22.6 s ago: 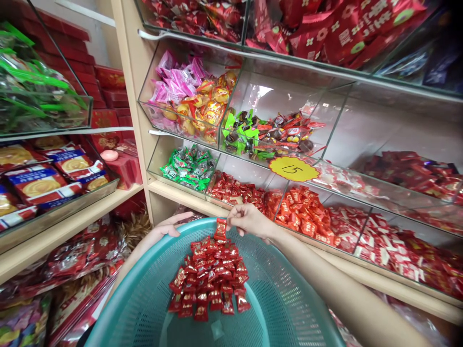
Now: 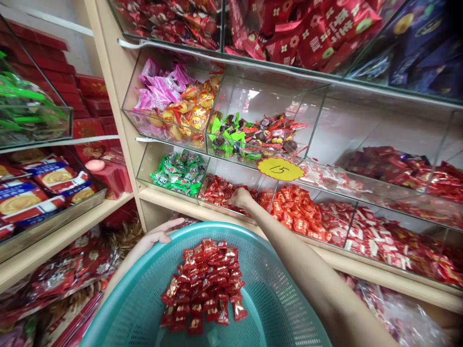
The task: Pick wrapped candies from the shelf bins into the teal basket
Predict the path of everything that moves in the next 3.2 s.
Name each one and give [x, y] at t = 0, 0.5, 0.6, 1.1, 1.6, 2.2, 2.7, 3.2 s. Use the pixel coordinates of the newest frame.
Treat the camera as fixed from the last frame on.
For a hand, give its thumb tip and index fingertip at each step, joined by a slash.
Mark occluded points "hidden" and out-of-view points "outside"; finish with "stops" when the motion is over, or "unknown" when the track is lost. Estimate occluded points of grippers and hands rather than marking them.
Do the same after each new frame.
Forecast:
red wrapped candy: hidden hidden [228, 202] [232, 212] [224, 217] [215, 244] [217, 241] hidden
right hand: [226, 202]/[233, 200] [225, 205]/[229, 201] [226, 200]/[229, 197] [233, 205]/[231, 200] [227, 225]/[226, 214] [233, 258]/[217, 248] [231, 252]/[219, 246] [219, 242]/[214, 242]

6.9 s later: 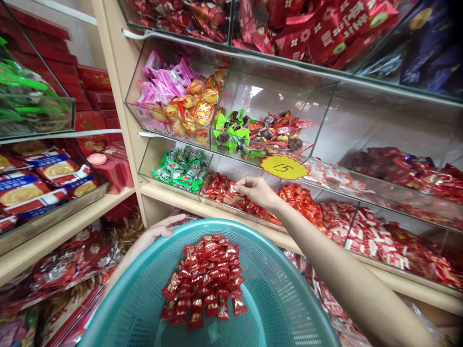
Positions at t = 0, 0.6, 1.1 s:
red wrapped candy: [234, 188] [206, 228] [193, 243]
right hand: [233, 186]/[236, 190] [206, 218]/[207, 220] [194, 237]/[192, 240]

